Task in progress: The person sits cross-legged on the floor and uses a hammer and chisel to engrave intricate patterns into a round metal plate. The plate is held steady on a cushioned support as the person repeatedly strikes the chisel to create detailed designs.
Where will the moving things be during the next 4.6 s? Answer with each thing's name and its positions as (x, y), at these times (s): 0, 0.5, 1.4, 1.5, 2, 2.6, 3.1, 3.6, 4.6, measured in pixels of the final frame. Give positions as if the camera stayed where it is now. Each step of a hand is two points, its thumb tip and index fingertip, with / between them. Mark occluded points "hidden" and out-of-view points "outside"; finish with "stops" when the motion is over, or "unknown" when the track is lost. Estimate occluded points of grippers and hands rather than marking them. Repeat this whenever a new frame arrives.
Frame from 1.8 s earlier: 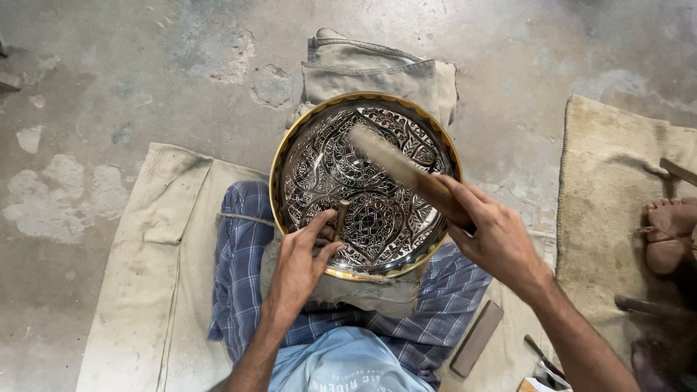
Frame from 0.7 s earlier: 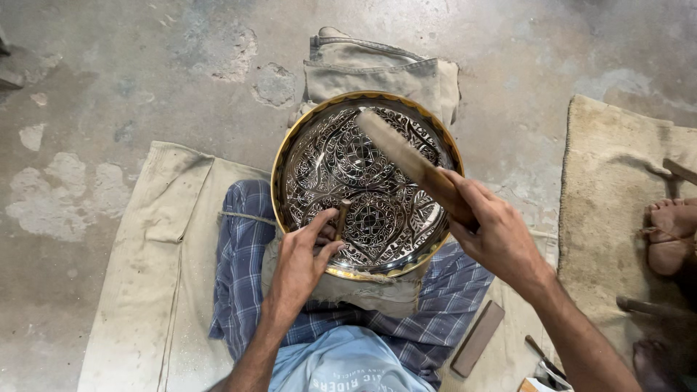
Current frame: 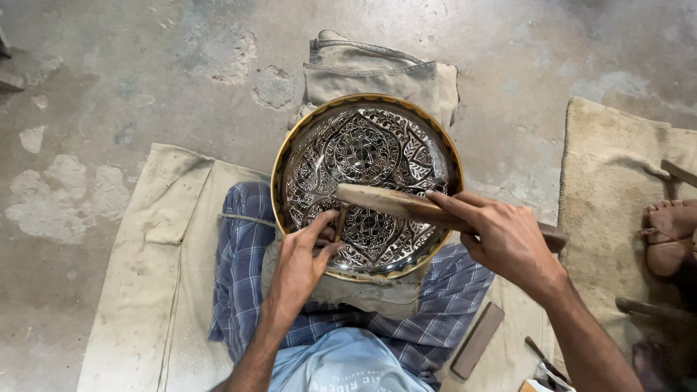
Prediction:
wooden mallet stick: (441, 213) (439, 215) (428, 201) (425, 203) (424, 205) (425, 185) (425, 179) (428, 176) (431, 202)
right hand: (467, 233)/(432, 191) (464, 238)/(426, 196) (459, 237)/(450, 192) (460, 237)/(451, 195) (457, 243)/(438, 188) (456, 232)/(446, 179) (460, 235)/(450, 181) (460, 229)/(452, 173) (469, 238)/(444, 186)

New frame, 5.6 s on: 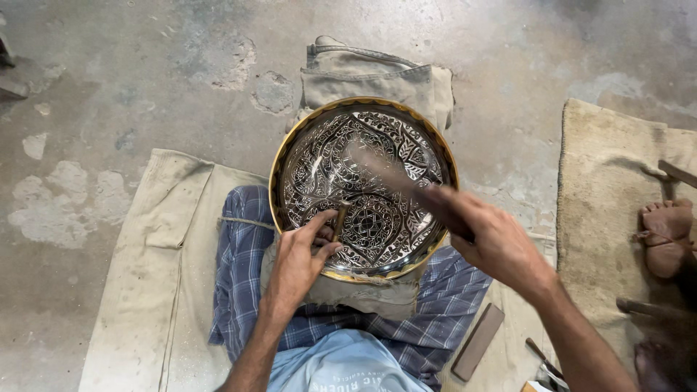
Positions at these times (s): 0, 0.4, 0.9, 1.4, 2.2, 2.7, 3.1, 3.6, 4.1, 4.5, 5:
wooden mallet stick: (425, 196) (434, 210) (434, 213) (432, 209) (423, 188) (426, 200) (435, 221) (431, 207) (433, 214) (423, 191) (422, 193)
right hand: (455, 236)/(434, 190) (465, 235)/(433, 186) (459, 233)/(429, 192) (459, 238)/(436, 193) (460, 231)/(443, 178) (459, 232)/(440, 184) (460, 245)/(433, 197) (462, 238)/(438, 191) (465, 244)/(436, 193) (454, 240)/(441, 183) (457, 240)/(443, 185)

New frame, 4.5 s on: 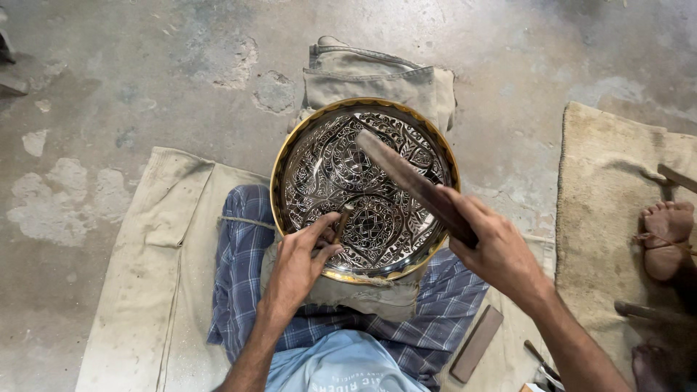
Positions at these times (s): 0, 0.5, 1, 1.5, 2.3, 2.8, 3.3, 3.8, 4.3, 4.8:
wooden mallet stick: (425, 193) (423, 195) (426, 197) (436, 218) (439, 219) (434, 206) (438, 211) (443, 235) (445, 239) (444, 228)
left hand: (342, 249)/(339, 213) (340, 249)/(338, 215) (342, 248)/(340, 214) (335, 236)/(330, 205) (345, 246)/(351, 214) stops
right hand: (454, 242)/(442, 185) (458, 243)/(445, 187) (456, 247)/(443, 189) (468, 252)/(442, 197) (469, 253)/(447, 202) (459, 252)/(456, 199) (458, 259)/(461, 211) (463, 267)/(447, 220) (463, 269)/(449, 221) (463, 259)/(456, 217)

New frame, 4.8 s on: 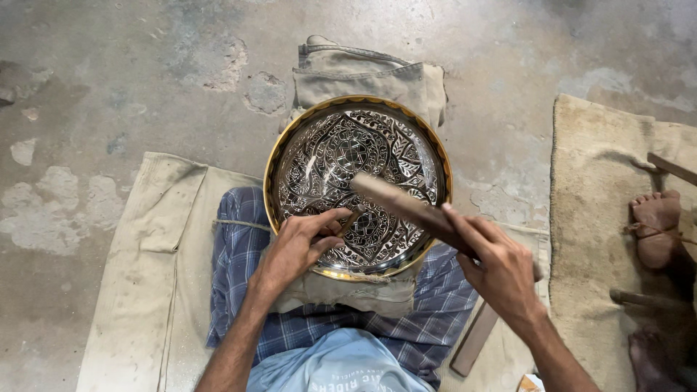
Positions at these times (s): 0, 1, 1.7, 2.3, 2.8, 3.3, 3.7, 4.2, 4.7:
wooden mallet stick: (438, 223) (445, 207) (440, 233) (440, 228) (442, 233) (440, 235) (439, 219) (439, 229) (440, 235)
right hand: (458, 253)/(450, 212) (459, 248)/(468, 204) (461, 264)/(446, 221) (461, 258)/(457, 217) (460, 262)/(446, 222) (459, 260)/(447, 225) (460, 255)/(461, 212) (461, 259)/(450, 218) (459, 261)/(446, 223)

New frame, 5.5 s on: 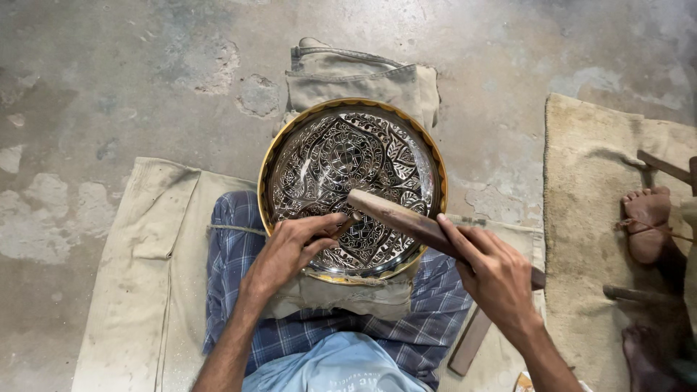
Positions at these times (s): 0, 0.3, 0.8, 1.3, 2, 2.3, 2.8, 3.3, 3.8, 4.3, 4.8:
wooden mallet stick: (438, 235) (436, 232) (428, 232) (463, 252) (464, 296) (449, 300) (481, 345) (490, 275) (410, 228) (423, 229) (423, 219)
small metal chisel: (346, 226) (346, 227) (347, 229) (279, 224) (200, 246) (183, 258) (196, 282) (272, 234) (319, 221) (327, 224) (336, 232)
left hand: (334, 243)/(344, 214) (333, 245)/(344, 216) (334, 245)/(349, 218) (297, 235)/(288, 210) (211, 244)/(219, 242) (192, 256)/(197, 249) (202, 277)/(206, 272) (283, 244)/(279, 220) (323, 247)/(321, 203) (329, 252)/(329, 207) (328, 255)/(341, 224)
right hand: (456, 263)/(444, 226) (455, 258)/(453, 222) (446, 275)/(450, 229) (454, 288)/(469, 258) (424, 297)/(436, 295) (414, 310)/(423, 307) (427, 338)/(443, 337) (449, 299)/(455, 295) (411, 295)/(422, 265) (414, 285)/(425, 255) (417, 271)/(426, 244)

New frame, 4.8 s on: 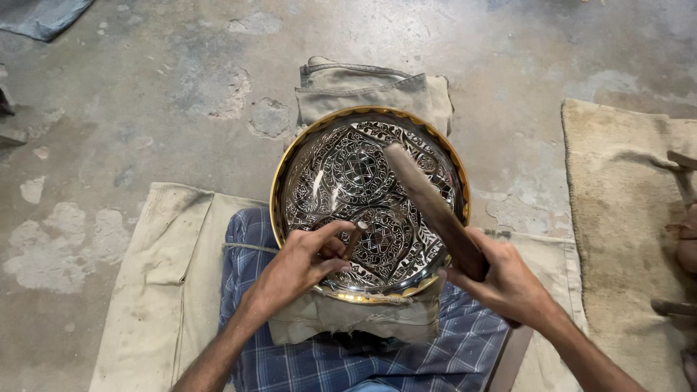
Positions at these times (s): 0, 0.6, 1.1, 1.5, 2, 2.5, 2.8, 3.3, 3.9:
wooden mallet stick: (444, 223) (429, 232) (432, 224) (442, 215) (441, 221) (442, 219) (452, 249) (447, 247) (441, 238)
right hand: (442, 278)/(448, 250) (462, 279)/(445, 216) (466, 278)/(455, 212) (465, 272)/(457, 212) (470, 278)/(458, 215) (470, 278)/(459, 215) (472, 287)/(447, 227) (473, 286)/(444, 227) (472, 275)/(454, 222)

